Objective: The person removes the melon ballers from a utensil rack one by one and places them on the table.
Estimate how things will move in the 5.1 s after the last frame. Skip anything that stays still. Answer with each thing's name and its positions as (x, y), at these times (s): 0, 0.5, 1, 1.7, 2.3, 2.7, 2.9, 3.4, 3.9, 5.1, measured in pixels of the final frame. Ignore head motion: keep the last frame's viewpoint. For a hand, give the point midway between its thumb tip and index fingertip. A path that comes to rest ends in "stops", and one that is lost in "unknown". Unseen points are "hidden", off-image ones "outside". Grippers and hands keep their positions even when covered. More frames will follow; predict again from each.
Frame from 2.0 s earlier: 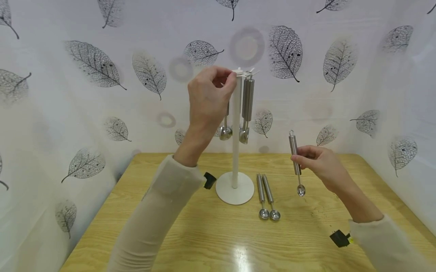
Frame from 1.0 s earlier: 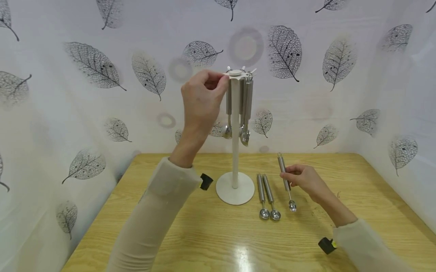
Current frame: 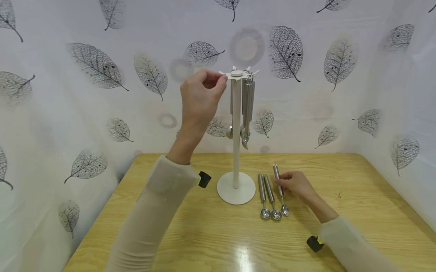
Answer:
small steel melon baller: hidden hidden hidden hidden hidden hidden (246, 110) (246, 110) (243, 111) (262, 117)
right hand: (277, 181) (274, 186) (275, 191) (276, 193) (273, 166) (265, 138) (261, 128) (253, 110) (243, 110) (258, 116)

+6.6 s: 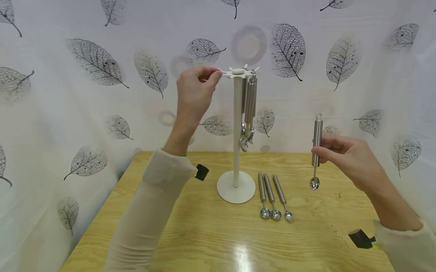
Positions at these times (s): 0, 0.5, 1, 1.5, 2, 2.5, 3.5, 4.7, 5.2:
small steel melon baller: (317, 152) (315, 162) (310, 172) (300, 185) (295, 192) (294, 194) stops
left hand: (220, 73) (220, 72) (221, 72) (221, 73) (221, 73) (221, 74) (221, 73) (235, 70) (233, 73)
right hand: (315, 150) (312, 157) (307, 168) (296, 178) (292, 184) (291, 187) (289, 192) (293, 182) (293, 159)

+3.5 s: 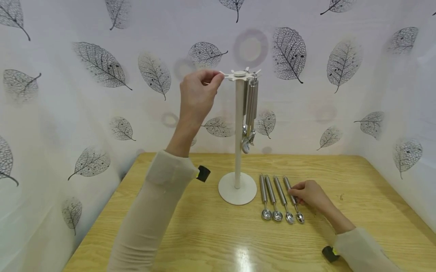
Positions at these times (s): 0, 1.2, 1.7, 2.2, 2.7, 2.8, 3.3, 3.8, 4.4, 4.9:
large steel scoop: hidden hidden (248, 113) (249, 115) (246, 117) (246, 117) (244, 118) (245, 120) (253, 124) (282, 133)
left hand: (223, 75) (237, 72) (235, 76) (230, 74) (227, 74) stops
right hand: (290, 193) (295, 184) (294, 160) (286, 145) (265, 134) (261, 131) (249, 125) (242, 122) (250, 122) (278, 133)

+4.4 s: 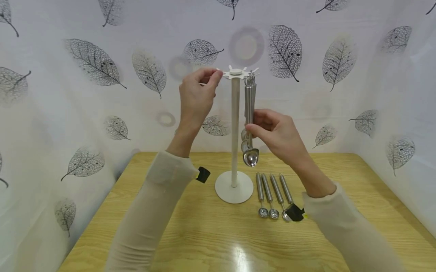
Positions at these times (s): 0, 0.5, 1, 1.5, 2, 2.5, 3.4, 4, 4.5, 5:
large steel scoop: (249, 122) (278, 131) (302, 153) (310, 166) (312, 179) (312, 187) (307, 194) (302, 195) (302, 196) (300, 198)
right hand: (246, 121) (274, 132) (298, 153) (307, 165) (309, 176) (309, 181) (304, 186) (300, 187) (299, 188) (297, 191)

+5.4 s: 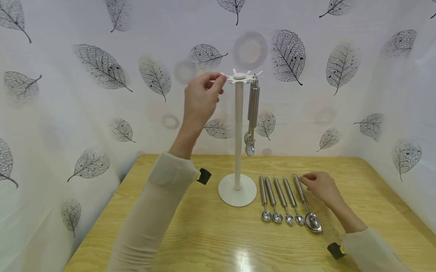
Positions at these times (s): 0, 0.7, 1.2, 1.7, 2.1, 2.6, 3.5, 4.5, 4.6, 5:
large steel scoop: (253, 116) (253, 116) (253, 117) (250, 118) (263, 120) (284, 135) (324, 172) (332, 196) (331, 196) (327, 197)
right hand: (301, 178) (277, 126) (255, 112) (249, 111) (258, 111) (281, 129) (321, 165) (327, 185) (326, 185) (322, 185)

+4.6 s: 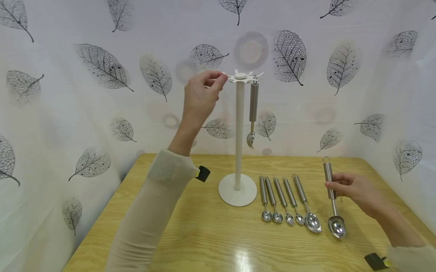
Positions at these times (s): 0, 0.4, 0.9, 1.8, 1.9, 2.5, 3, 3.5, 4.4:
large steel scoop: (332, 196) (327, 197) (324, 198) (318, 200) stops
right hand: (326, 185) (322, 185) (319, 187) (314, 189) (313, 189) (311, 192) (313, 182) (297, 164) (260, 116)

